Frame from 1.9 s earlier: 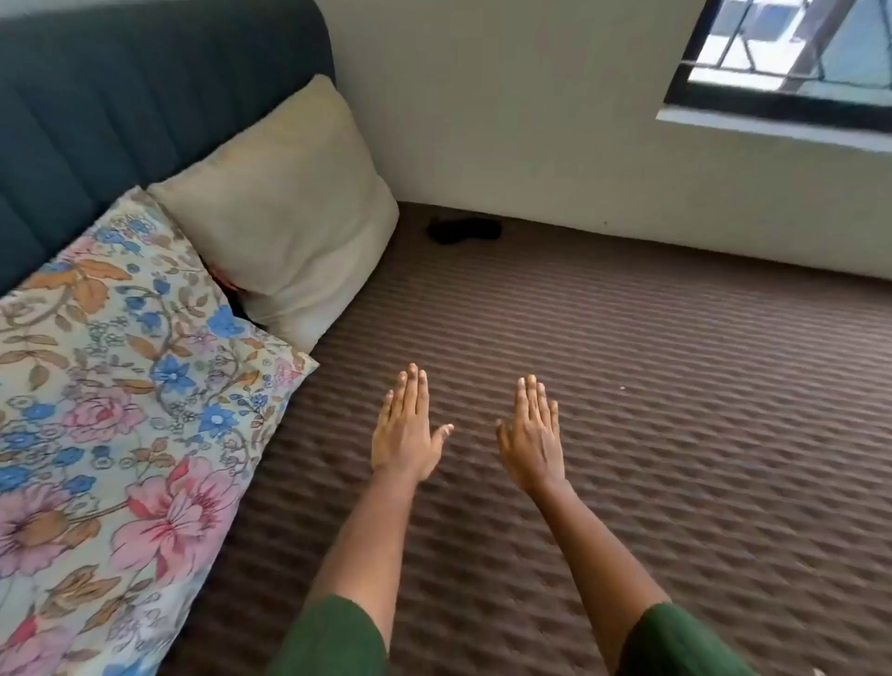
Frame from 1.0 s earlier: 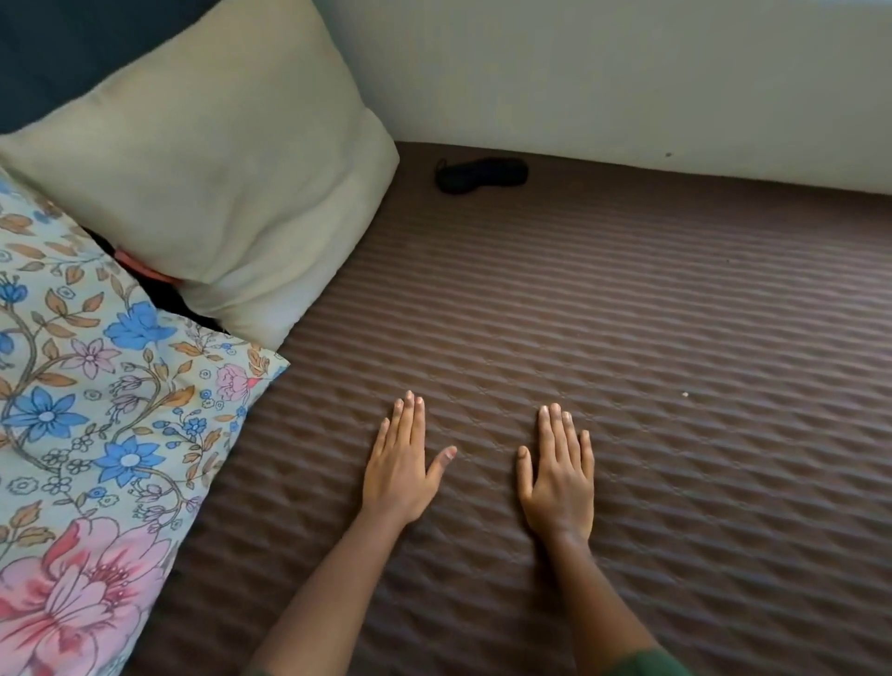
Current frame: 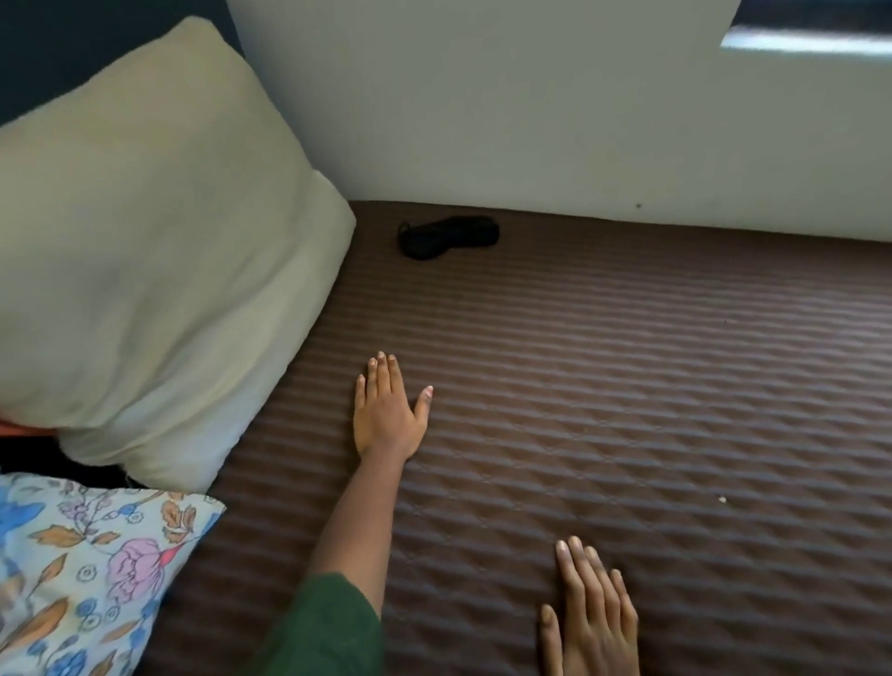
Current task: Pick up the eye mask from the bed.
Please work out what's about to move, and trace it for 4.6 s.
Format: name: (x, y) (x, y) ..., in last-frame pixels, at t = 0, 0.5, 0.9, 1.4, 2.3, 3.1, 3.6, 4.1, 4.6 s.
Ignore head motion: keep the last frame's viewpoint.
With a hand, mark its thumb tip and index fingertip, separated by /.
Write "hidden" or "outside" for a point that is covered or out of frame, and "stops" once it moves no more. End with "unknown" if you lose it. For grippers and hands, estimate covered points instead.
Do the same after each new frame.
black eye mask: (449, 236) (449, 236) (449, 236) (449, 236) (449, 236) (451, 292) (447, 356) (436, 405) (436, 402)
left hand: (427, 385)/(386, 352) (429, 387)/(392, 351) (434, 357)/(405, 345) (434, 356)/(409, 325) (435, 351)/(409, 323) (424, 347)/(413, 322) (428, 397)/(426, 363) (424, 485)/(427, 443) (399, 450)/(457, 445)
right hand: (546, 593)/(558, 544) (473, 410)/(492, 374) (457, 355)/(462, 333) (430, 294)/(428, 269) (417, 282)/(421, 252) (425, 318)/(431, 307) (435, 401)/(440, 392) (421, 465)/(414, 442) (461, 445)/(444, 424)

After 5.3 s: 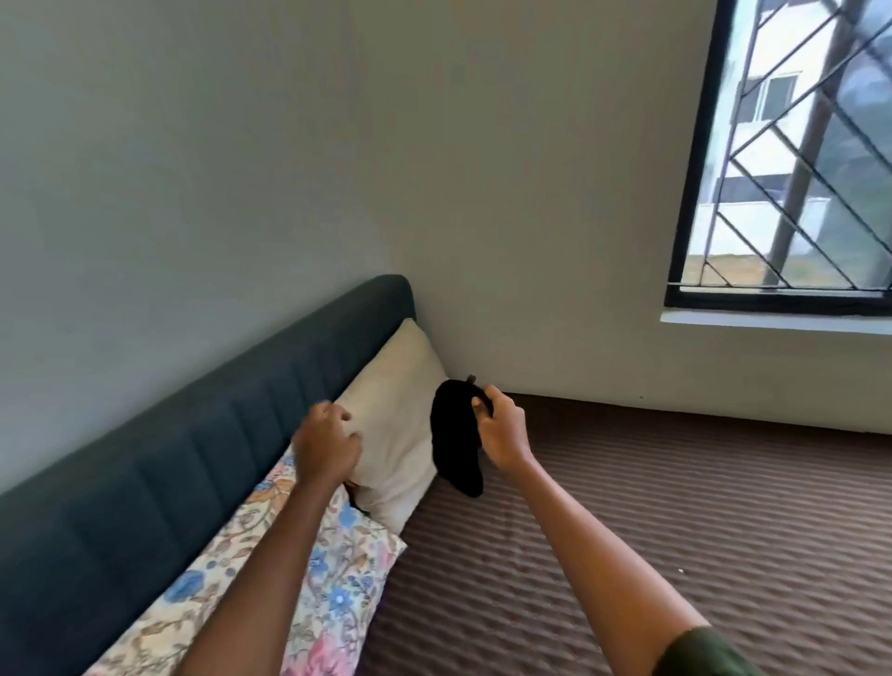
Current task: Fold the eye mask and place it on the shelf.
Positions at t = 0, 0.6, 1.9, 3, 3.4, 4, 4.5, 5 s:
black eye mask: (456, 435) (208, 450) outside outside outside hidden hidden hidden
left hand: (353, 433)/(346, 421) (14, 583)/outside outside outside outside unknown
right hand: (478, 400)/(471, 405) (222, 401)/(219, 401) outside outside outside unknown

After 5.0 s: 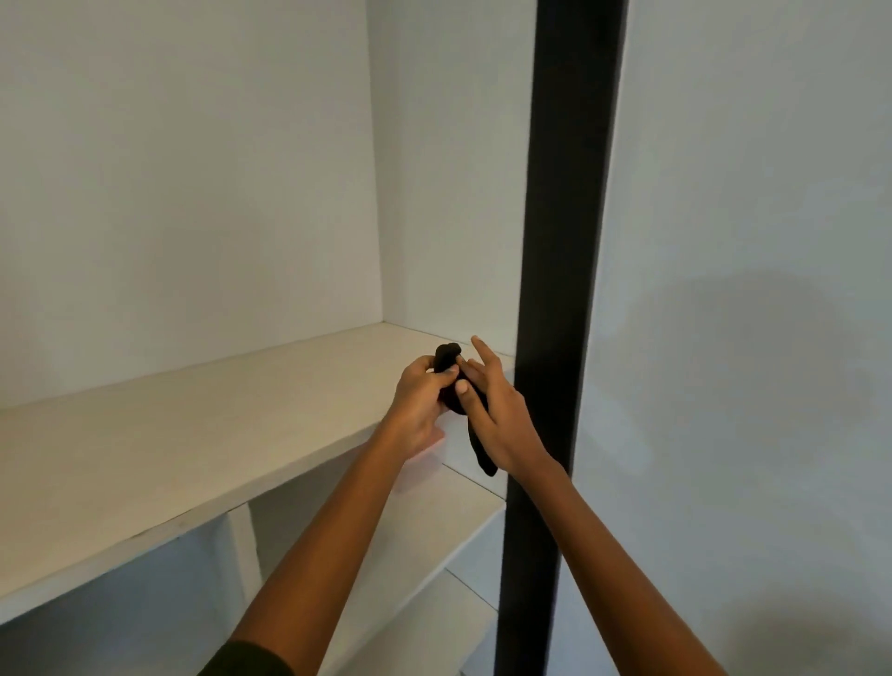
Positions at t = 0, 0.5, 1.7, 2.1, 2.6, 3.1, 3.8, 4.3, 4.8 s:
black eye mask: (464, 404) (353, 306) (252, 404) (255, 402) (264, 399) (255, 403) (254, 402) (253, 400) (243, 401)
left hand: (454, 370)/(455, 360) (328, 283)/(335, 269) (211, 417)/(186, 407) (210, 417)/(180, 398) (202, 419)/(215, 391) (186, 411)/(201, 397) (170, 421)/(192, 400) stops
right hand: (458, 379)/(472, 335) (380, 346)/(376, 318) (258, 402)/(261, 396) (278, 373)/(278, 378) (303, 377)/(324, 379) (305, 382)/(315, 381) (309, 387)/(332, 373) (316, 383)/(310, 368) (300, 365)/(289, 361)

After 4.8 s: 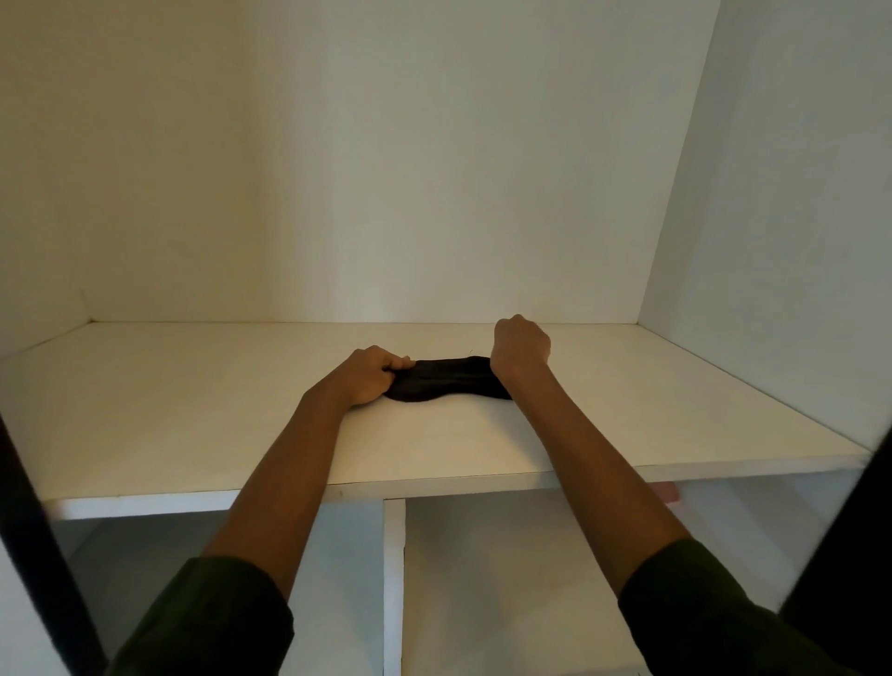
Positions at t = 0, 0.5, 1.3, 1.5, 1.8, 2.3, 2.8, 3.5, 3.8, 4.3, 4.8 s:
black eye mask: (450, 376) (458, 378) (461, 378) (471, 377) (461, 374) (462, 368) (456, 362) (402, 383) (400, 382) (401, 385) (411, 378)
left hand: (385, 373)/(412, 361) (379, 376)/(409, 362) (382, 362)/(417, 338) (464, 354)/(468, 324) (486, 383)/(443, 345) (498, 393)/(445, 346) (489, 383)/(449, 343) (387, 371)/(382, 366) (382, 372)/(383, 366) (370, 375)/(383, 371) (391, 368)/(384, 363)
right hand: (516, 355)/(507, 348) (512, 377)/(523, 371) (507, 384)/(521, 373) (501, 382)/(529, 365) (501, 376)/(537, 374) (501, 356)/(521, 344) (478, 314)/(468, 300) (412, 353)/(404, 335) (407, 358)/(406, 337) (390, 366)/(395, 353) (394, 382)/(409, 358)

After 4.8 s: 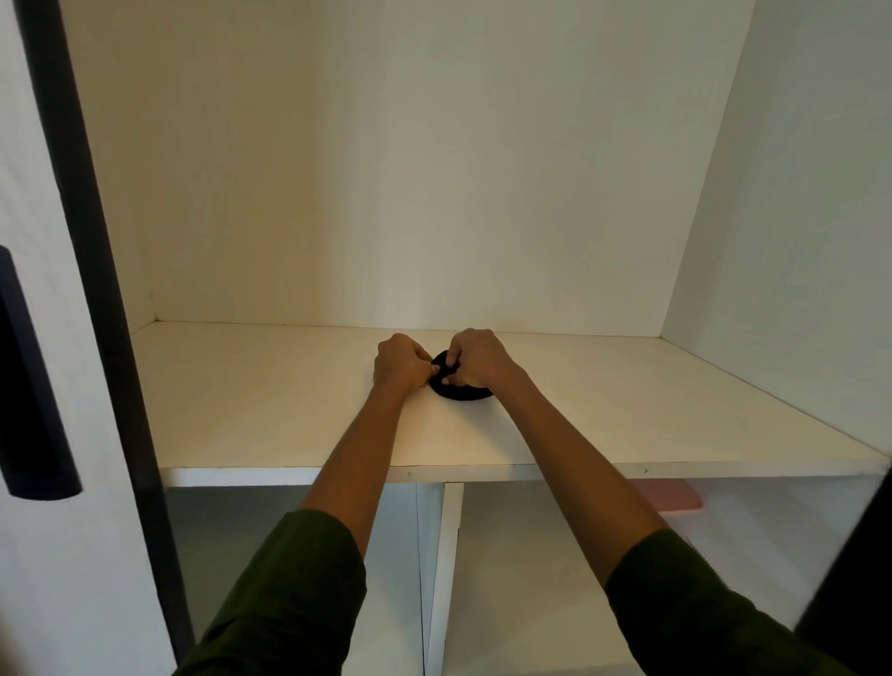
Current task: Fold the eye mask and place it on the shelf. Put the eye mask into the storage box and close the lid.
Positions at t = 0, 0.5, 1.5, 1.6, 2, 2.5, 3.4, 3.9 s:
black eye mask: (459, 378) (468, 379) (477, 376) stops
left hand: (438, 369)/(430, 364) (447, 358)/(453, 365) (468, 354)/(471, 333) (488, 353)/(488, 329) (671, 414)/(662, 418) (692, 532)/(684, 535) (646, 516)/(641, 524) (632, 475)/(606, 500)
right hand: (441, 382)/(453, 361) (451, 376)/(463, 350) (526, 374)/(522, 358) (539, 369)/(533, 359) (690, 377)/(675, 393) (732, 501)/(727, 517) (687, 527)/(680, 517) unknown

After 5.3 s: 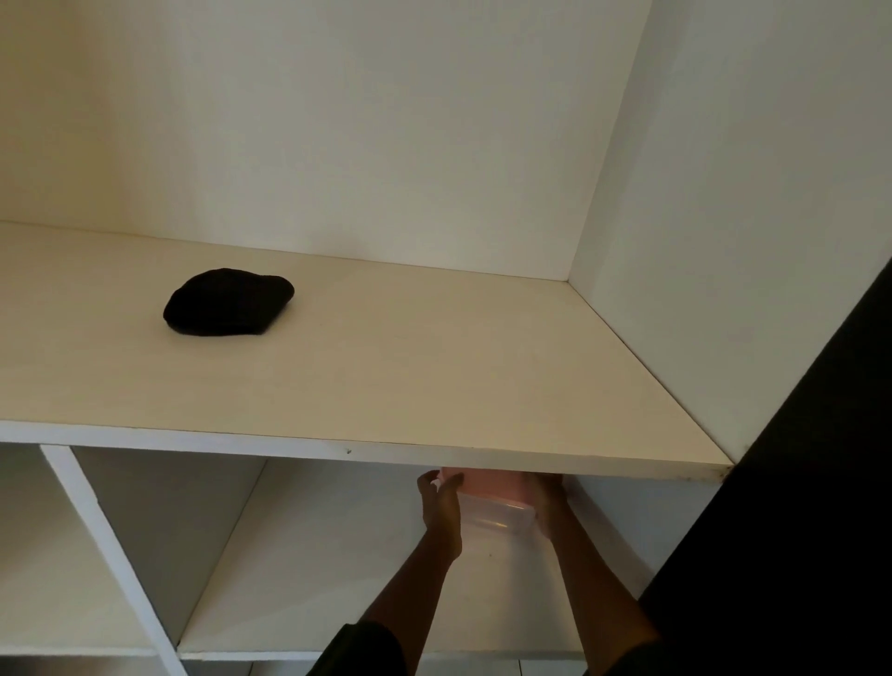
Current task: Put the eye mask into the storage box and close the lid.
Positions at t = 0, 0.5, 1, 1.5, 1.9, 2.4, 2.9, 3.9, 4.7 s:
clear plastic storage box: (492, 506) (482, 506) (448, 539) (415, 615) (380, 626) (427, 314) (431, 310) (427, 301) (421, 297)
pink box lid: (488, 484) (481, 472) (454, 476) (423, 537) (404, 491) (434, 233) (441, 258) (604, 209) (520, 279)
left hand: (465, 478)/(446, 474) (463, 464)/(424, 461) (381, 492)/(374, 491) (262, 560)/(306, 565) outside/(159, 436) (286, 170)/(330, 214) (326, 216)/(366, 246) (324, 221)/(356, 258) (249, 245)/(229, 245)

